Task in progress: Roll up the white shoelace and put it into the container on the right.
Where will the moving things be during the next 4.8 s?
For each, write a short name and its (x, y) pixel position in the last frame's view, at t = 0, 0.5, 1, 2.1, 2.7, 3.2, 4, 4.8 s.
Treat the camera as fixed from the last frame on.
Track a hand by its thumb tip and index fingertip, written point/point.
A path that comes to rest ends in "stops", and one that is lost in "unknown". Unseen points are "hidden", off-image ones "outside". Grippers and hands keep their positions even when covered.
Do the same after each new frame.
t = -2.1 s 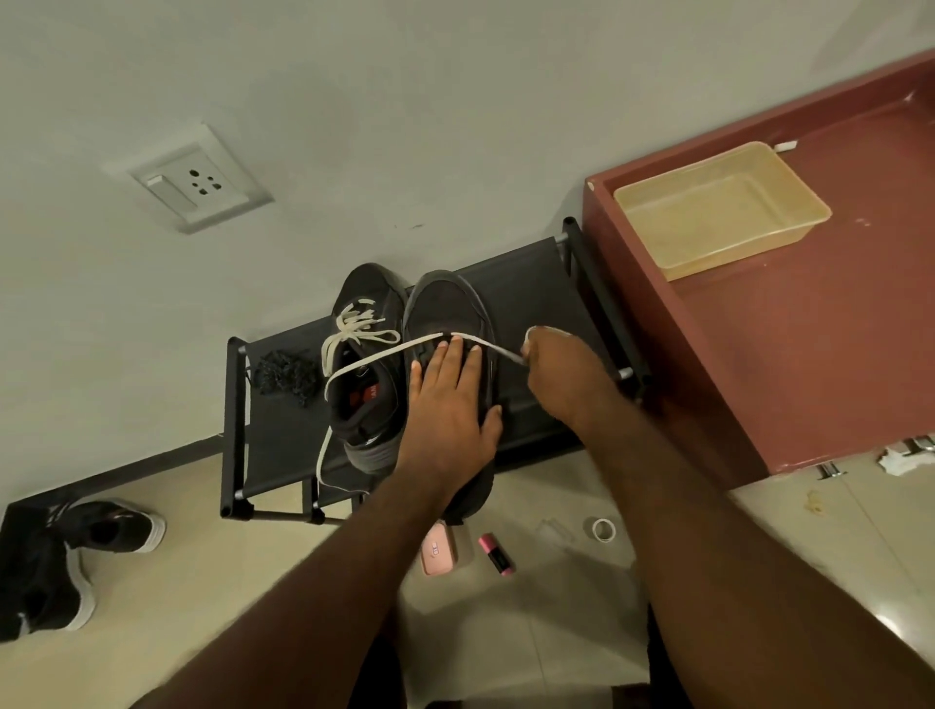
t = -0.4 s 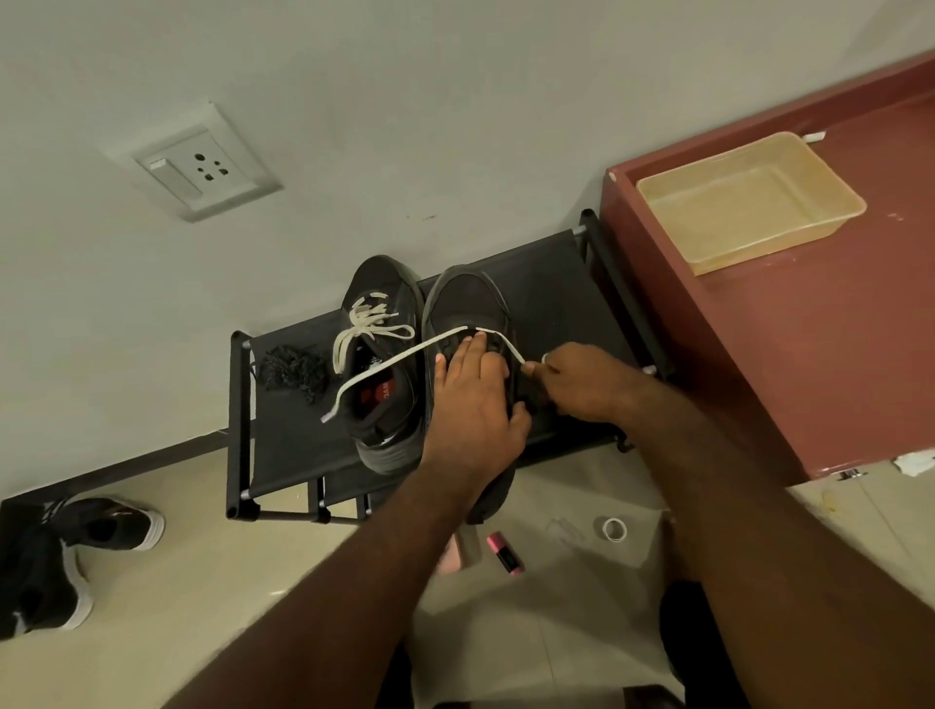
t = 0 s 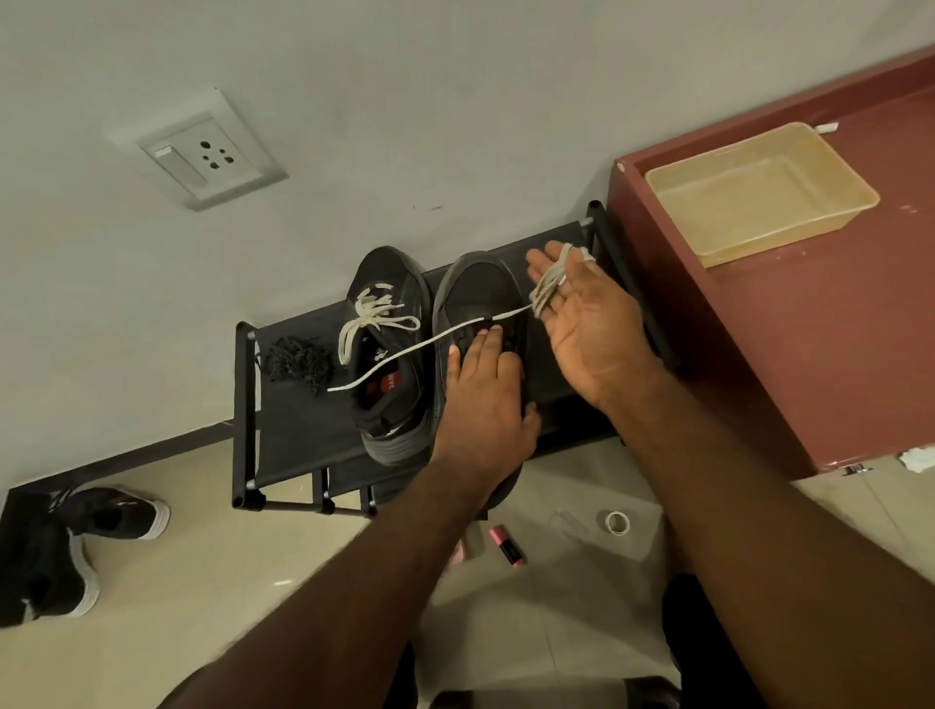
white shoelace: (549, 285) (527, 345) (567, 292) (575, 314) (557, 342) (568, 299) (567, 255) (558, 256)
black sneaker: (479, 358) (479, 358) (474, 385) (484, 418) (484, 418) (484, 418) (484, 418) (468, 394)
left hand: (532, 401)/(519, 369) (528, 400)/(508, 344) (517, 374)/(499, 359) (566, 298)/(576, 311) (553, 309)/(557, 322) (547, 290)/(554, 285) (553, 234)/(548, 221) (479, 263)/(473, 247)
right hand: (566, 250)/(538, 242) (518, 306)/(525, 348) (591, 252)/(580, 282) (576, 266)/(572, 303) (559, 302)/(554, 304) (579, 288)/(572, 282) (591, 302)/(603, 279) (483, 365)/(495, 334)

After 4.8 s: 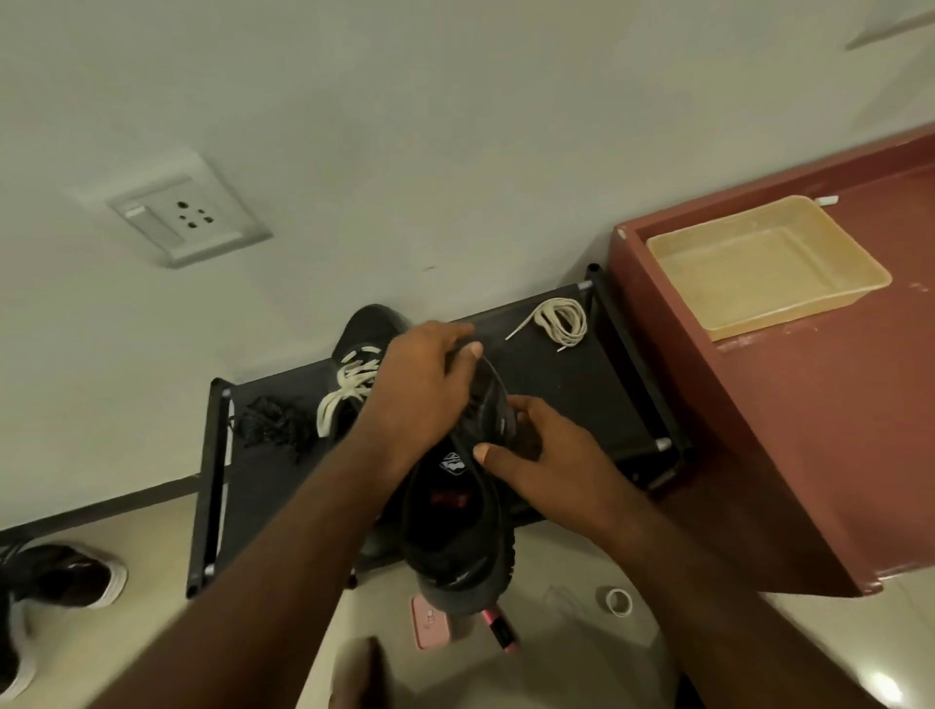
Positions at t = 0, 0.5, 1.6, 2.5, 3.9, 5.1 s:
black sneaker: (460, 475) (469, 465) (471, 393) (413, 414) stops
black sneaker: (361, 373) (361, 373) (370, 402) (375, 411) (401, 481) (406, 505)
white shoelace: (351, 384) (351, 384) (351, 384) (351, 384) (390, 459) (380, 481)
left hand: (475, 339)/(470, 318) (446, 469)/(441, 422) (401, 465)/(387, 415) (336, 468)/(316, 426) (379, 497)/(379, 497) (252, 496)/(244, 476)
right hand: (478, 450)/(491, 415) (491, 468)/(473, 418) (504, 365)/(519, 330) (368, 525)/(376, 501) (396, 534)/(393, 482) (385, 520)/(388, 468)

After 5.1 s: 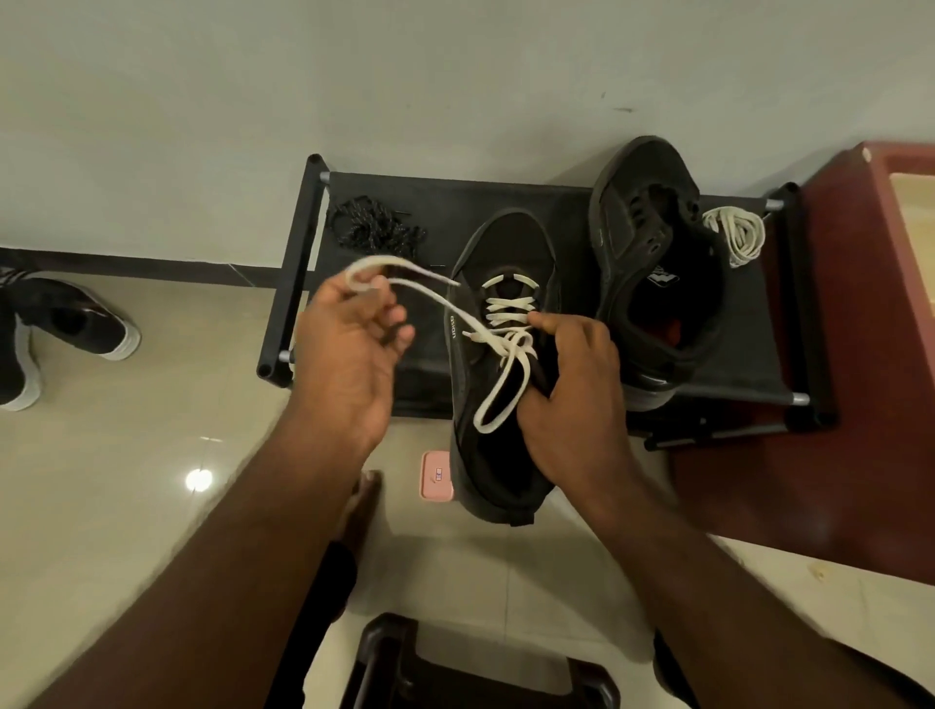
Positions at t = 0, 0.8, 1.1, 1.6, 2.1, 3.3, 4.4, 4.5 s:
white shoelace: (501, 330) (508, 335) (522, 319) (520, 320) (510, 310) (499, 317) (529, 303) (534, 299)
left hand: (386, 291)/(384, 266) (510, 390)/(505, 332) (515, 383)/(505, 327) (516, 373)/(503, 332) (501, 355)/(497, 349) (323, 297)/(303, 273) (504, 368)/(486, 365) (504, 364)/(486, 365)
right hand: (507, 370)/(527, 318) (511, 357)/(500, 331) (645, 259)/(630, 270) (588, 308)/(590, 285) (528, 357)/(534, 339) (527, 366)/(537, 343) (618, 288)/(634, 287) (649, 278)/(679, 256)

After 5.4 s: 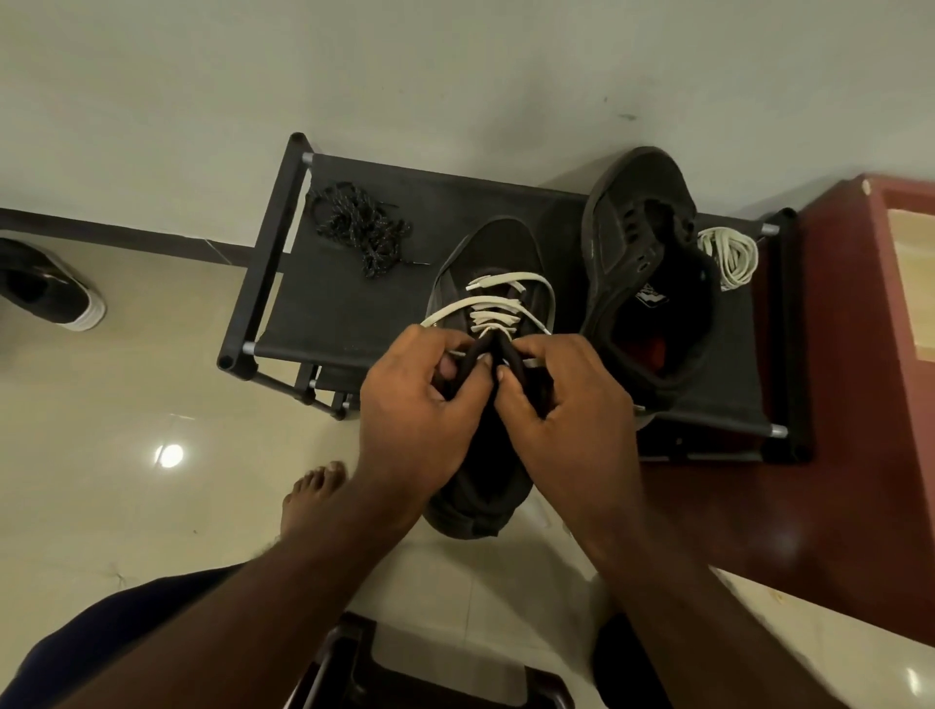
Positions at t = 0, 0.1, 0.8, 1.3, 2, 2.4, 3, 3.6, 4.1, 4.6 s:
left hand: (483, 352)/(477, 345) (487, 345)/(477, 341) (512, 377)/(513, 352) (508, 360)/(504, 348) (504, 369)/(499, 348) (483, 342)/(486, 331) (477, 323)/(479, 293) (502, 347)/(506, 313) (506, 360)/(510, 333) (451, 287)/(469, 258)
right hand: (504, 367)/(510, 349) (514, 360)/(516, 344) (526, 362)/(547, 366) (528, 375)/(528, 352) (526, 377)/(530, 364) (524, 374)/(525, 364) (526, 360)/(526, 354) stops

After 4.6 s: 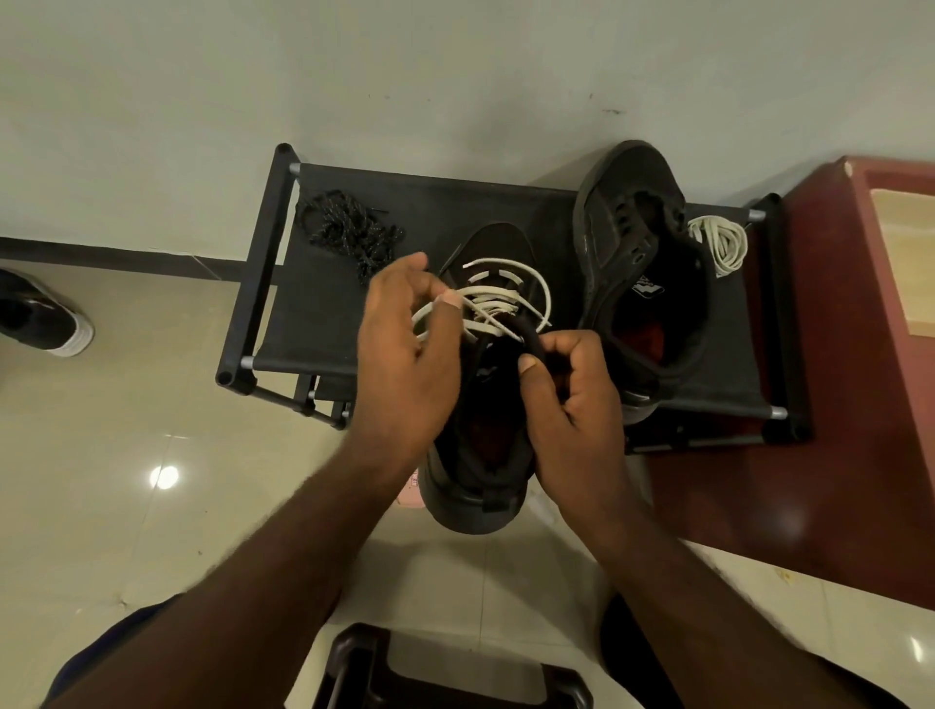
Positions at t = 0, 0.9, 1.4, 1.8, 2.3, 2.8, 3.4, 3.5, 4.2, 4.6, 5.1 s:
left hand: (453, 289)/(472, 259) (503, 351)/(507, 316) (450, 291)/(447, 282) (382, 290)/(328, 250) (461, 326)/(463, 333) (462, 333)/(471, 331) (464, 331)/(468, 341) (461, 329)/(467, 342) (458, 328)/(467, 335) (455, 330)/(463, 340) (470, 341)/(469, 331)
right hand: (528, 355)/(528, 350) (527, 357)/(528, 350) (525, 354)/(525, 347) (524, 351)/(523, 345) (539, 340)/(537, 329) (485, 348)/(487, 315) (475, 361)/(480, 353) (479, 355)/(483, 349) (477, 345)/(485, 335) (484, 365)/(501, 369) (490, 343)/(489, 345)

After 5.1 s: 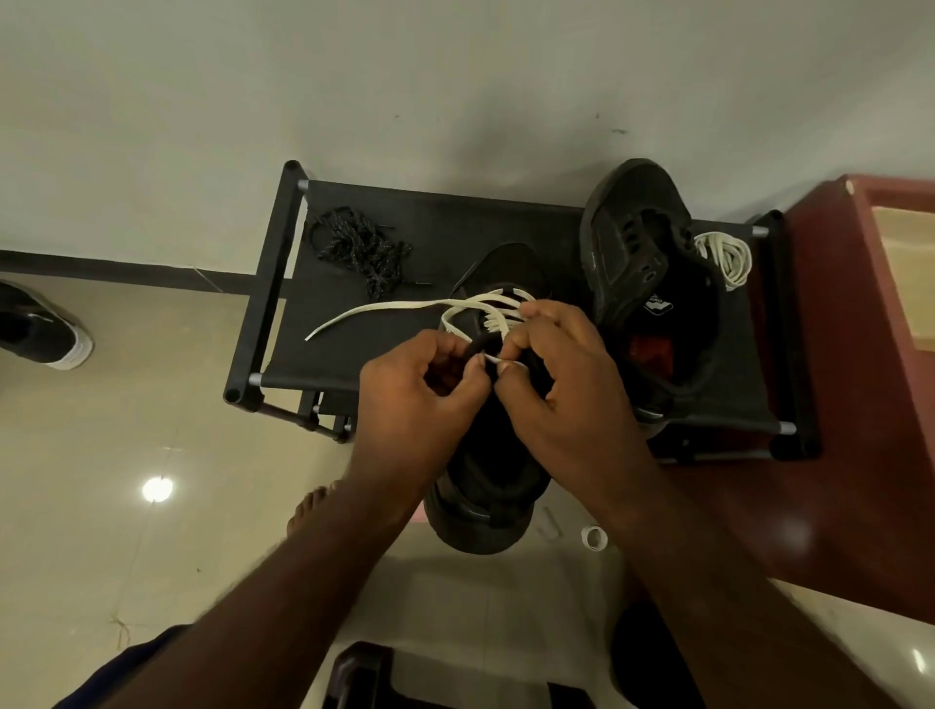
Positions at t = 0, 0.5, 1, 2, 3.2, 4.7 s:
white shoelace: (489, 311) (496, 314) (501, 317) stops
left hand: (482, 359)/(482, 349) (481, 357)/(485, 353) (484, 360)/(483, 356) (480, 354)/(480, 355) (490, 364)/(488, 361) (504, 370)/(495, 341)
right hand: (503, 361)/(501, 363) (502, 371)/(494, 362) (539, 348)/(539, 374) (537, 348)/(532, 352) (505, 372)/(502, 371) (581, 273)/(553, 238)

